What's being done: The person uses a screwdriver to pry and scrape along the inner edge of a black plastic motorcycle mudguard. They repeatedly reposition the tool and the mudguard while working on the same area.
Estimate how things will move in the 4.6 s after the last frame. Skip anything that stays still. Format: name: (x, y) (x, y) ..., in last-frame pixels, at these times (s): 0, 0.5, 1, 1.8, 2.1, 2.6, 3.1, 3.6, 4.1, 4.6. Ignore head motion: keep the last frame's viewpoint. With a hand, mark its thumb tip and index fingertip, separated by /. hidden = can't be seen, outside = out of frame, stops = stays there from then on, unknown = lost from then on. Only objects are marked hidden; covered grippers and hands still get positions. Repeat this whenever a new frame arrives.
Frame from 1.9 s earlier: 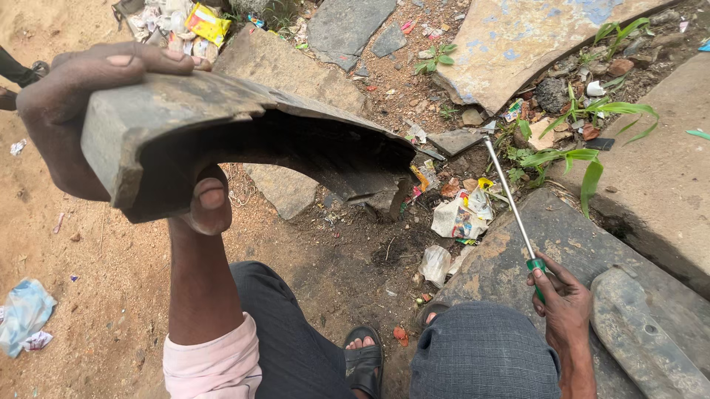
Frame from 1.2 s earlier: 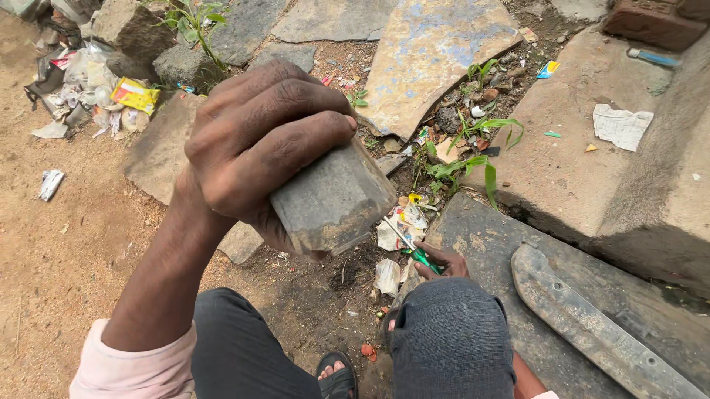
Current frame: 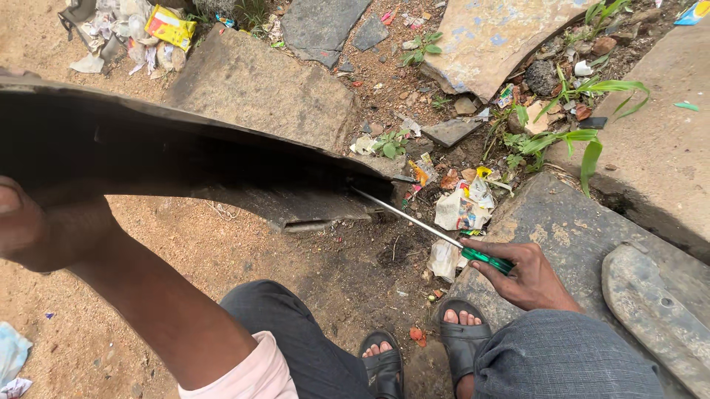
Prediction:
black plastic mudguard: (177, 150) (176, 171) (170, 150) (177, 162) (178, 155) (178, 155) (176, 158) (223, 168) (275, 147) (272, 145)
green-handled screwdriver: (438, 233) (442, 231) (419, 240) (418, 220) (403, 231) (419, 211) (394, 225) (406, 223) (410, 207) (413, 194)
left hand: (30, 167)/(22, 127) outside outside/(12, 152) outside (5, 186)/outside outside (40, 173)/outside (148, 168)/(100, 130) (231, 133)/(232, 112) (233, 143)/(233, 122)
right hand: (485, 260)/(476, 235) (471, 263)/(459, 238) (450, 271)/(444, 246) (450, 252)/(440, 234) (433, 262)/(429, 240) (447, 249)/(434, 230) (421, 253)/(414, 234) (425, 242)/(420, 218) unknown

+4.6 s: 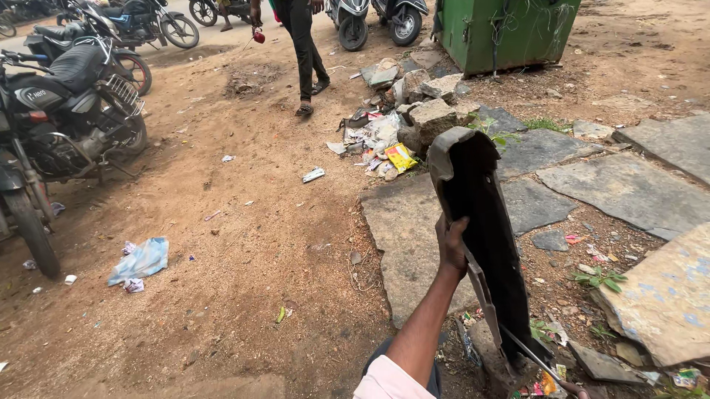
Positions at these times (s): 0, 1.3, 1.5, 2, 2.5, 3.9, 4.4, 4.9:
black plastic mudguard: (486, 238) (457, 202) (490, 228) (475, 211) (450, 214) (449, 219) (452, 220) (454, 227)
green-handled screwdriver: (546, 368) outside outside (571, 373) (586, 397) (593, 385) (589, 383) (603, 388)
left hand: (464, 219)/(467, 207) (443, 210)/(443, 207) (467, 217)/(469, 218) (457, 220)/(462, 223) (436, 229)/(445, 233) (421, 218)/(435, 216) (423, 214)/(437, 224) (424, 219)/(439, 227)
right hand: (566, 372)/(561, 373) (574, 350)/(551, 351) (569, 352)/(550, 358) (580, 355)/(562, 347) (562, 341)/(543, 342) (552, 332)/(530, 339) (556, 329)/(532, 336) (568, 329)/(544, 337)

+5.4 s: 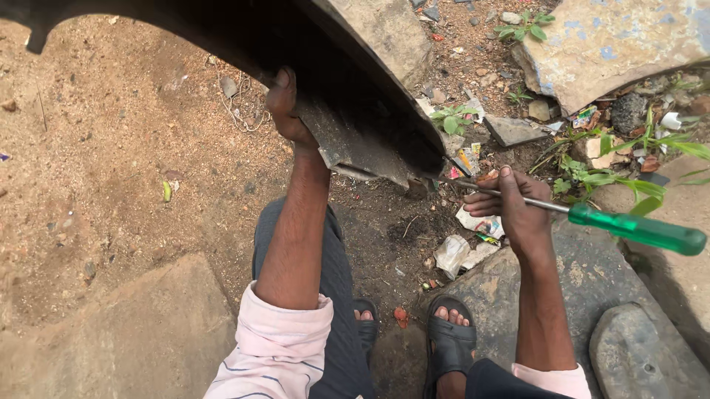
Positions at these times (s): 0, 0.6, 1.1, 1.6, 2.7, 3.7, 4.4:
black plastic mudguard: (305, 55) (417, 50) (383, 78) (402, 92) (369, 79) (343, 80) (364, 80)
green-handled screwdriver: (566, 209) (632, 251) (567, 297) (525, 282) (512, 259) (521, 256) (518, 264)
left hand: (274, 75)/(289, 68) (428, 120)/(418, 68) (387, 117)/(376, 70) (381, 120)/(373, 96) (367, 114)/(377, 103) (347, 116)/(362, 116) (361, 112)/(380, 120)
right hand: (503, 181)/(478, 194) (575, 221)/(544, 232) (531, 249)/(510, 246) (501, 234)/(477, 226) (489, 209)/(463, 213) (479, 212)/(459, 216) (490, 214)/(467, 215)

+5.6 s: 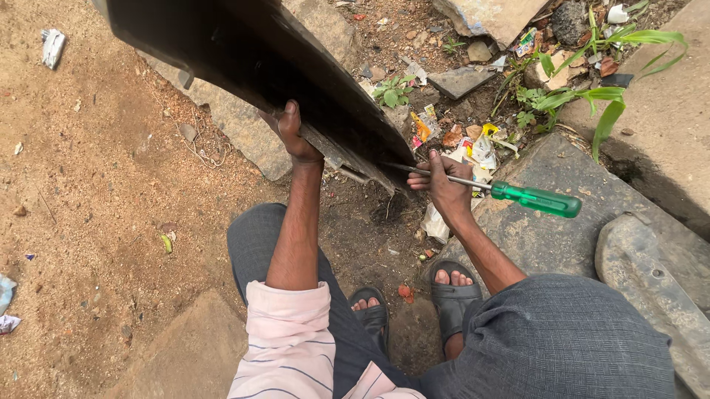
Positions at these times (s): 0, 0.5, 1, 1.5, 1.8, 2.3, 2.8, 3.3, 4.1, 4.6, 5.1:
black plastic mudguard: (288, 72) (297, 74) (286, 71) (274, 74) (290, 74) (304, 73) (289, 73) (289, 71) (293, 76) (284, 76) (299, 84)
green-handled screwdriver: (483, 185) (478, 198) (465, 205) (480, 199) (481, 202) (465, 212) (476, 201) (484, 186) (482, 198) (471, 203) (466, 221)
left hand: (294, 112)/(287, 93) (303, 110)/(296, 96) (293, 110)/(286, 93) (295, 115)/(298, 97) (307, 115)/(293, 88) (307, 110)/(297, 91) (303, 107)/(295, 82) (307, 111)/(290, 84) (309, 111)/(294, 84) (310, 120)/(285, 90) (315, 122)/(295, 94)

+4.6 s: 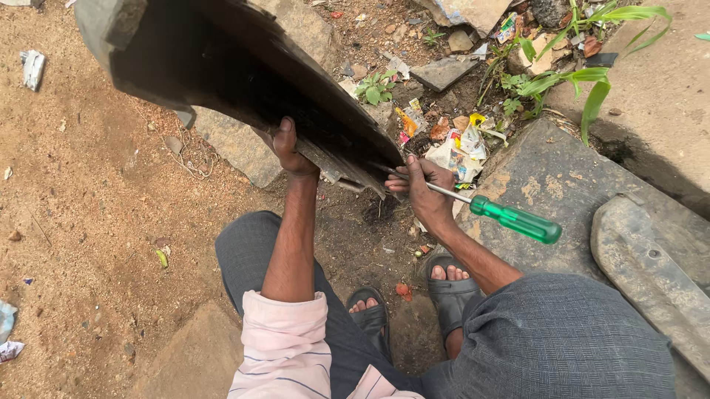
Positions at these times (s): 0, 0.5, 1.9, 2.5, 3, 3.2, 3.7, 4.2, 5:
black plastic mudguard: (266, 83) (282, 90) (291, 93) (283, 92) (282, 83) (283, 85) (297, 99) (265, 102) (303, 105)
green-handled screwdriver: (464, 198) (458, 217) (456, 169) (468, 203) (471, 183) (473, 201) (478, 196) (442, 222) (477, 188)
left hand: (295, 125)/(269, 96) (301, 127)/(280, 99) (311, 127)/(298, 105) (298, 123)/(278, 96) (304, 121)/(300, 105) (300, 127)/(289, 102) (306, 131)/(290, 102) (277, 131)/(276, 109) (295, 131)/(296, 110)
right hand: (419, 152)/(408, 165) (409, 160)/(404, 167) (435, 134)/(412, 146) (410, 155)/(400, 165) (428, 147)/(405, 159) (417, 154)/(405, 163) (417, 156)/(400, 156) (379, 161)/(373, 165) (378, 145)/(367, 148)

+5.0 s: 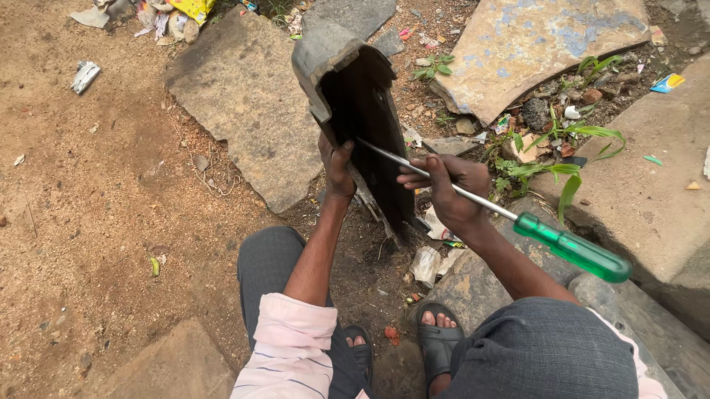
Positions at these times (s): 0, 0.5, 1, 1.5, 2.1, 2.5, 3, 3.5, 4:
black plastic mudguard: (361, 127) (372, 129) (361, 116) (351, 121) (336, 127) (341, 127) (366, 137) (370, 132) (375, 126)
green-handled screwdriver: (499, 209) (487, 229) (472, 225) (466, 226) (453, 247) (450, 229) (461, 245) (468, 237) (463, 258)
left hand: (352, 145)/(351, 131) (361, 144)/(362, 131) (356, 142)/(356, 129) (345, 139)/(346, 133) (332, 145)/(335, 127) (334, 136)/(338, 126) (348, 142)/(354, 127) (350, 134)/(349, 114) (351, 131)/(348, 107)
right hand: (425, 164)/(411, 168) (418, 174)/(408, 181) (425, 176)/(415, 179) (414, 186)/(406, 190) (402, 184)/(394, 187) (399, 196)/(398, 208) (419, 200)/(416, 210) (422, 210)/(416, 215) (417, 214)/(416, 222)

